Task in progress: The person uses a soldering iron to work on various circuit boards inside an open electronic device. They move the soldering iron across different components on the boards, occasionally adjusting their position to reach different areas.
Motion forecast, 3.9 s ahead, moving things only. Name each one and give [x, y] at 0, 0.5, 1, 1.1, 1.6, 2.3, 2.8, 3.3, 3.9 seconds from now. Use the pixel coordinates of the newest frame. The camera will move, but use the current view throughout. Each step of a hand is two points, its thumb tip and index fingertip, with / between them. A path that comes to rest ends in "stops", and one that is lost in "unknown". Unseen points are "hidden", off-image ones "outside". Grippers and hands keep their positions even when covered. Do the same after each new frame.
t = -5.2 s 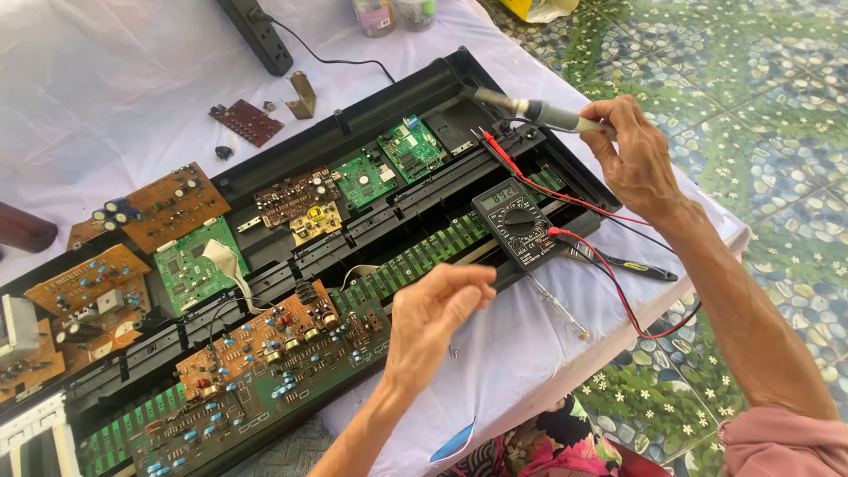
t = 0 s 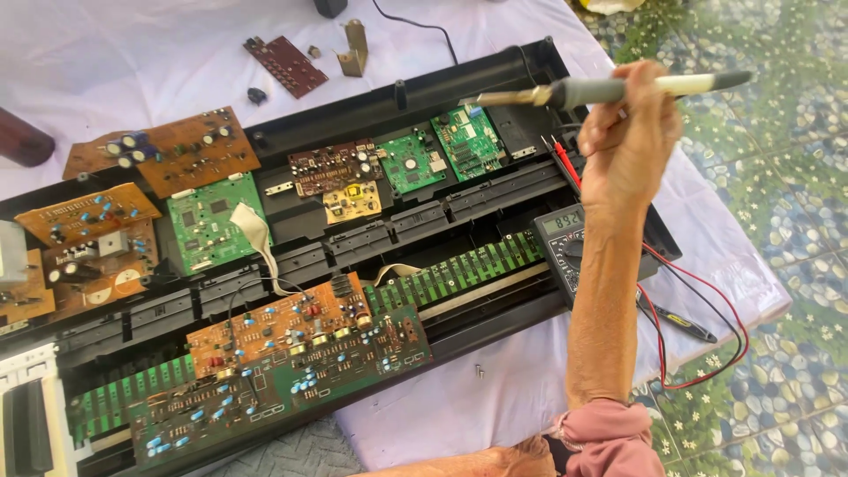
grey and white soldering iron: [607, 90] [473, 101] [433, 120] [426, 120] [414, 126] [418, 125] [415, 125] [429, 118] [419, 125]
right hand: [644, 73]/[618, 82] [483, 77]/[472, 93] [442, 96]/[435, 111] [435, 98]/[428, 113] [421, 104]/[419, 116] [425, 111]/[419, 115] [420, 105]/[418, 117] [436, 108]/[430, 110] [427, 106]/[425, 112]

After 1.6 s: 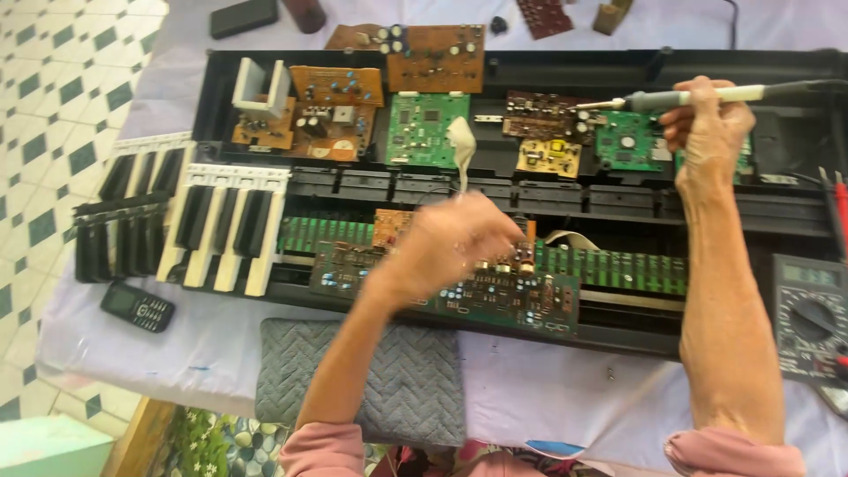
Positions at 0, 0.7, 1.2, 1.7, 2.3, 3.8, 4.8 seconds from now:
grey and white soldering iron: [669, 99] [669, 100] [671, 99] [674, 100] [669, 101] [637, 100] [683, 97]
left hand: [512, 248]/[517, 238] [331, 173]/[335, 171] [324, 250]/[321, 229] [341, 264]/[335, 241] [352, 170]/[352, 161] [386, 194]/[378, 165] [386, 194]/[378, 166]
right hand: [695, 77]/[682, 90] [690, 87]/[677, 90] [693, 78]/[681, 91] [692, 90]/[680, 91] [693, 83]/[685, 90] [663, 84]/[644, 94] [715, 77]/[692, 92]

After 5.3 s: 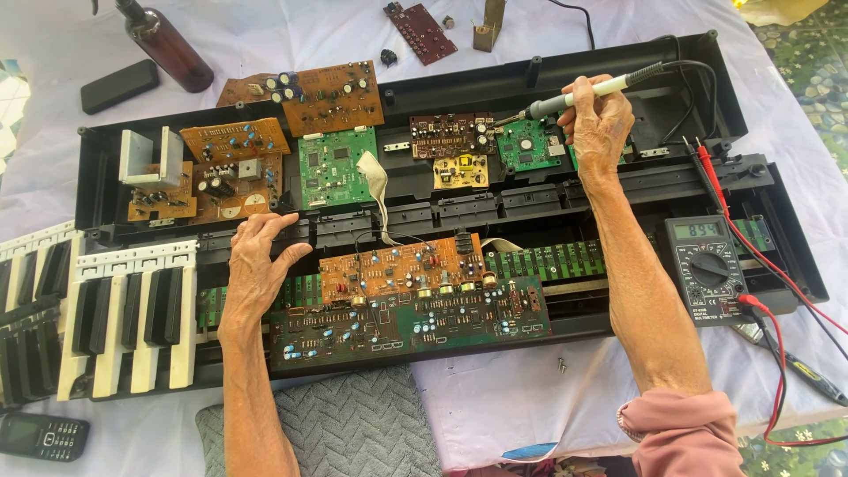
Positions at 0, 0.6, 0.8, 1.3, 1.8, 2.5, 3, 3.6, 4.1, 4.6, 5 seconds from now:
grey and white soldering iron: [560, 103] [567, 102] [567, 103] [565, 107] [564, 108] [566, 106] [551, 116] [543, 118] [547, 115] [537, 120] [536, 119]
right hand: [581, 77]/[566, 94] [589, 76]/[575, 93] [591, 75]/[576, 93] [588, 77]/[571, 99] [586, 76]/[569, 99] [591, 75]/[573, 98] [570, 83]/[553, 110] [559, 88]/[545, 112] [570, 84]/[553, 108] [554, 88]/[541, 112] [554, 88]/[539, 112]

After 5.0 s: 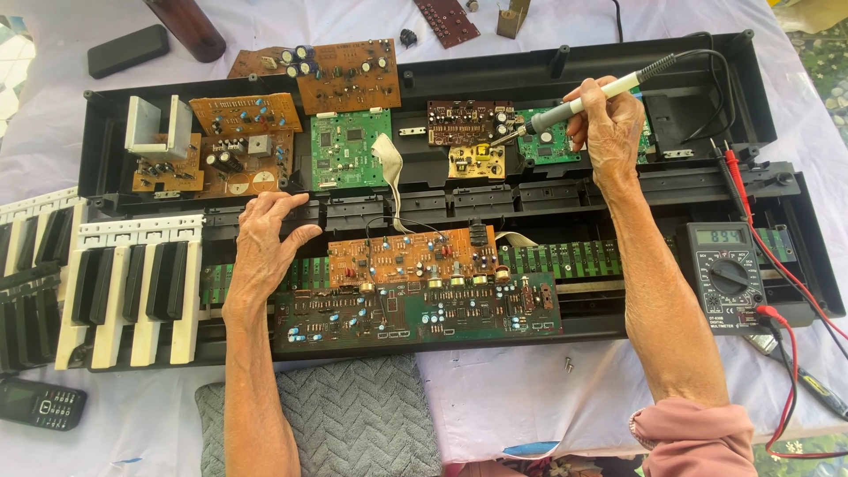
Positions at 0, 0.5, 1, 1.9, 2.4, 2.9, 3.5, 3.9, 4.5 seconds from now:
grey and white soldering iron: [563, 111] [561, 111] [553, 116] [708, 82] [685, 94] [675, 96] stops
right hand: [586, 80]/[566, 104] [583, 79]/[564, 105] [574, 84]/[558, 106] [750, 56]/[723, 72] [722, 62]/[706, 80] [705, 64]/[700, 84] stops

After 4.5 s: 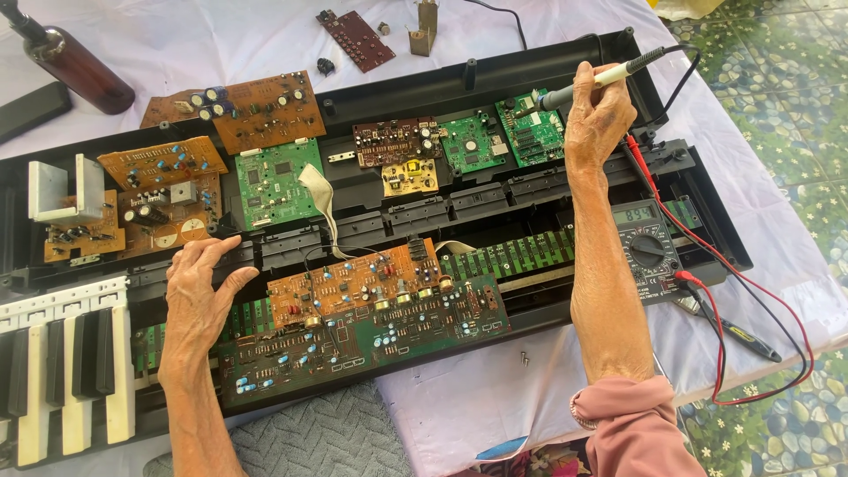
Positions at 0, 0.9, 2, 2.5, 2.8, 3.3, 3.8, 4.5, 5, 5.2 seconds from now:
grey and white soldering iron: [568, 94] [568, 95] [538, 93] [468, 178] [496, 202] [513, 223] stops
right hand: [587, 62]/[586, 82] [586, 63]/[586, 82] [562, 61]/[548, 84] [471, 143]/[465, 162] [504, 167]/[496, 187] [531, 190]/[516, 209] [528, 194]/[520, 213] [535, 193]/[523, 213] stops

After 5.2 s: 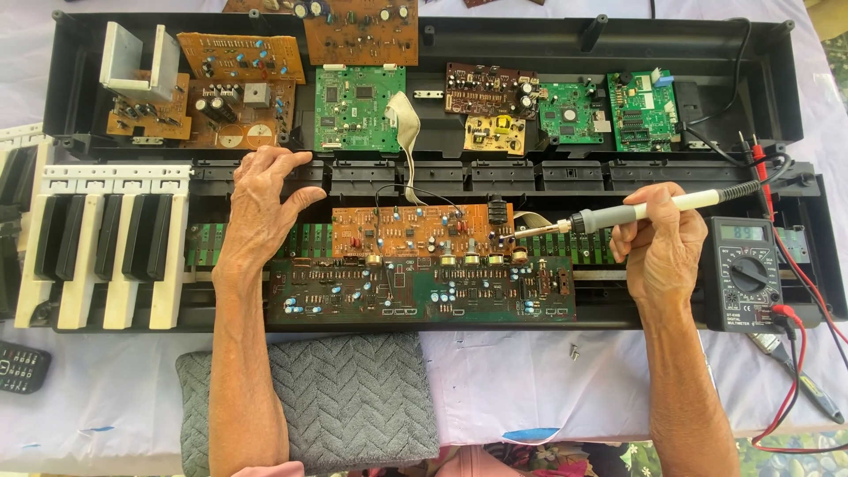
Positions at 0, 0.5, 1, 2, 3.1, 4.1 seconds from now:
grey and white soldering iron: [620, 215] [619, 216] [629, 226] [630, 227] [635, 229] [597, 205]
right hand: [657, 188]/[632, 207] [654, 188]/[631, 208] [663, 192]/[641, 218] [660, 192]/[641, 219] [665, 192]/[646, 220] [619, 183]/[609, 198]

